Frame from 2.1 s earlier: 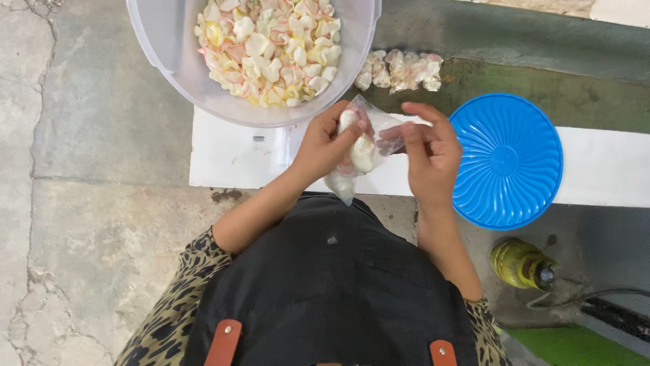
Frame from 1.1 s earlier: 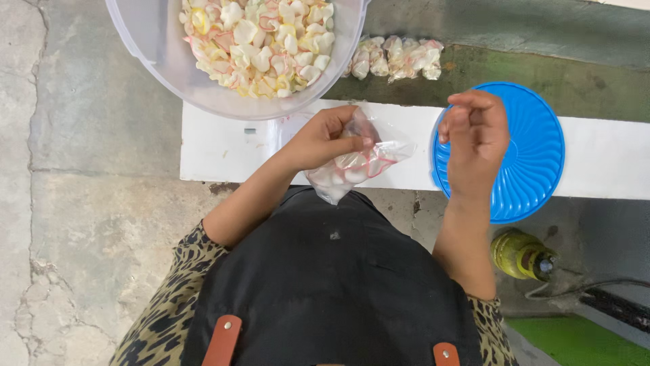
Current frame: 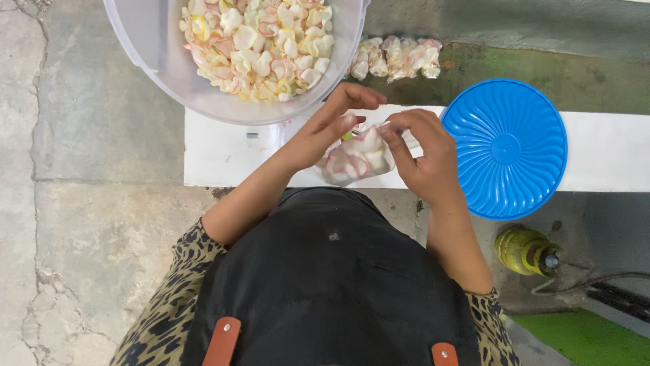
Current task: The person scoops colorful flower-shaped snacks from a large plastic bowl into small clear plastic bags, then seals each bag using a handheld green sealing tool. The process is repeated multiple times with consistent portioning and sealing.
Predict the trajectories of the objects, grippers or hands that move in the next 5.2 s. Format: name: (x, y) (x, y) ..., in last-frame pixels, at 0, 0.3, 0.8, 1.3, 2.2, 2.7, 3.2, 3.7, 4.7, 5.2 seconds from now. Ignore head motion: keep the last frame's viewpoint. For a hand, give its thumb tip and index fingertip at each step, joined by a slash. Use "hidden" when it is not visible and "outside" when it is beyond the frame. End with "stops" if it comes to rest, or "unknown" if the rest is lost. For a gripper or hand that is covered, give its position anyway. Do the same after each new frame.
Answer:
clear plastic bag of snacks: (357, 156) (367, 156) (350, 164) (367, 162) (376, 161) (362, 173) (371, 167) (351, 174) (360, 136) (367, 123)
green handheld stapler: (349, 134) (349, 134) (349, 134) (349, 134) (349, 134) (349, 134) (349, 134) (349, 134) (420, 143) (406, 135)
left hand: (352, 119)/(369, 106) (364, 127)/(369, 121) (371, 130)/(365, 126) (380, 162)/(379, 132) (373, 150)/(376, 143) (372, 149)/(368, 131) (369, 157)/(364, 155) (349, 160)/(353, 151) (349, 143)/(346, 138) (365, 151)/(363, 147)
right hand: (383, 131)/(388, 128) (386, 132)/(391, 116) (375, 165)/(378, 155) (387, 142)/(395, 124) (405, 144)/(397, 132) (384, 146)/(389, 140) (381, 161)/(381, 152) (356, 168)/(362, 164) (442, 121)/(432, 128) (409, 116)/(405, 122)

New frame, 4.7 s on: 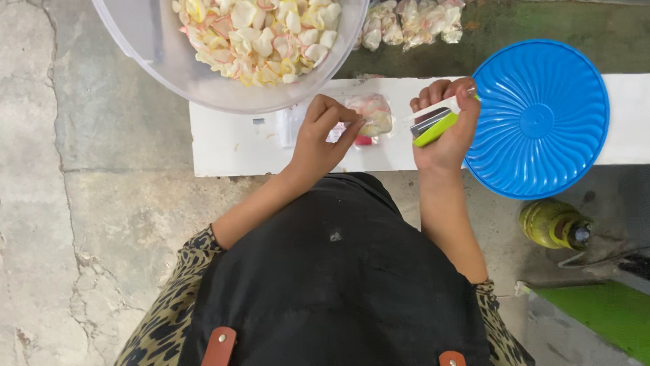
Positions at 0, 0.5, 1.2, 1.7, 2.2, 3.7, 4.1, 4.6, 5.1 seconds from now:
clear plastic bag of snacks: (370, 116) (376, 101) (359, 151) (404, 43) (428, 29) hidden hidden hidden hidden
green handheld stapler: (436, 122) (414, 118) (390, 156) (422, 105) (428, 120) hidden (449, 103) stops
small clear plastic bag: hidden hidden hidden hidden hidden (360, 115) (305, 97) (243, 55) outside
left hand: (358, 125)/(354, 120) (376, 132)/(373, 129) (352, 122)/(344, 122) (346, 130)/(339, 106) (333, 170)/(344, 142) (330, 110)/(306, 94) (281, 88)/(281, 88) (230, 55)/(212, 43) outside
right hand: (462, 91)/(451, 99) (422, 91)/(419, 97) (361, 174)/(369, 130) (434, 67)/(429, 60) (421, 127)/(428, 109) (386, 117)/(398, 114) (339, 92)/(347, 96) (276, 69)/(279, 43) outside

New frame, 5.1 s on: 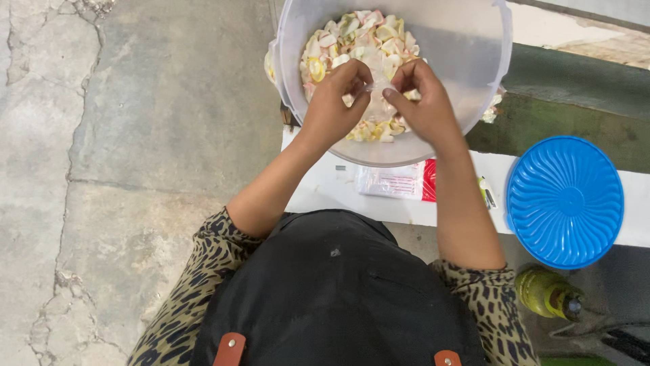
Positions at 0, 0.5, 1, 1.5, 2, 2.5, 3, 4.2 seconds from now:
small clear plastic bag: (377, 97) (341, 79) (345, 76) (340, 65) (345, 65) (355, 69) (332, 62) (339, 74)
left hand: (368, 94)/(367, 81) (338, 76)/(327, 65) (335, 71)/(328, 57) (344, 70)/(336, 61) (341, 73)/(335, 55) (340, 80)/(340, 62) (328, 60)/(315, 44) (335, 51)/(332, 49)
right hand: (386, 94)/(399, 86) (375, 104)/(383, 83) (362, 76)/(366, 58) (349, 72)/(358, 41) (365, 66)/(358, 53) (359, 70)/(366, 58) (359, 79)/(357, 48) (352, 80)/(342, 50)

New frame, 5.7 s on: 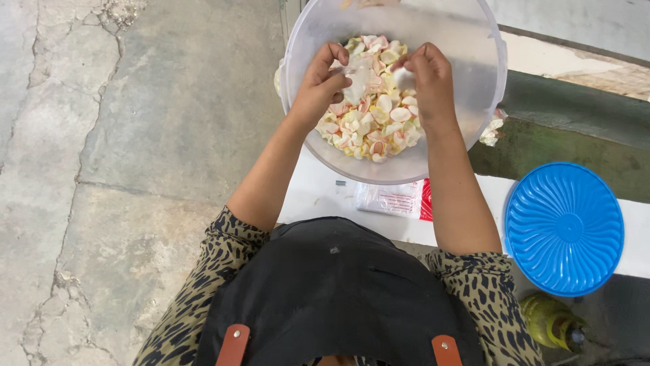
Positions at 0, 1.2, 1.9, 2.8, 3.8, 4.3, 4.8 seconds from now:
small clear plastic bag: (357, 79) (364, 92) (342, 94) (326, 77) (347, 102) (337, 95) (345, 85)
left hand: (348, 82)/(342, 62) (358, 87)/(347, 77) (333, 83)/(327, 77) (320, 81)/(314, 68) (348, 88)/(344, 87) (334, 95)/(327, 79) (354, 116)/(336, 63)
right hand: (408, 57)/(408, 65) (406, 80)/(409, 65) (366, 82)/(358, 78) (363, 42)/(361, 34) (367, 113)/(360, 92) (337, 109)/(332, 80) (361, 94)/(359, 86)

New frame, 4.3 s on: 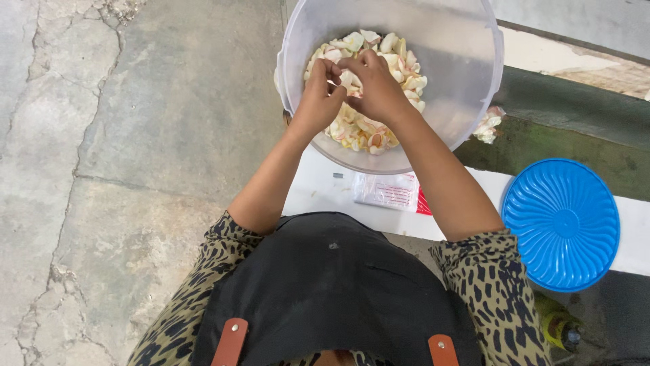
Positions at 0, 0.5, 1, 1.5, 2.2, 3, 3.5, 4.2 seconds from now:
small clear plastic bag: (347, 86) (356, 75) (366, 74) (363, 71) (366, 83) (371, 82) (332, 62) (347, 77)
left hand: (344, 87)/(338, 71) (364, 107)/(348, 54) (370, 105)/(340, 56) (366, 99)/(337, 59) (372, 106)/(352, 65) (378, 115)/(354, 69) (360, 95)/(323, 60) (356, 104)/(327, 70)
right hand: (347, 101)/(342, 72) (373, 83)/(371, 75) (370, 137)/(367, 114) (442, 43)/(450, 23) (384, 58)/(398, 50) (378, 79)/(388, 74) (398, 62)/(398, 55) (393, 46)/(392, 41)

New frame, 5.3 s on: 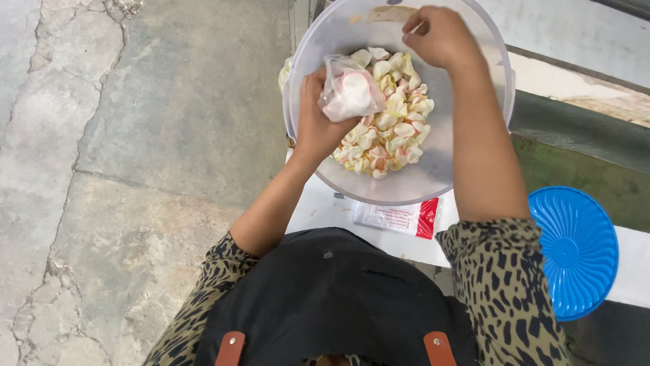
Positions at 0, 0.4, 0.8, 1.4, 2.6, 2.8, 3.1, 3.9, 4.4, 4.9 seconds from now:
small clear plastic bag: (350, 91) (358, 107) (353, 94) (368, 93) (373, 105) (365, 98) (377, 101) (367, 93) (365, 95) (361, 88)
left hand: (362, 116)/(336, 75) (362, 116)/(337, 77) (358, 107)/(331, 72) (368, 114)/(338, 78) (376, 155)/(372, 81) (373, 137)/(353, 76) (371, 130)/(353, 81) (367, 120)/(339, 75) (363, 122)/(342, 81) (368, 118)/(337, 73)
right hand: (410, 42)/(414, 35) (382, 55)/(401, 58) (370, 48)/(379, 46) (389, 110)/(386, 76) (402, 92)/(406, 88) unknown

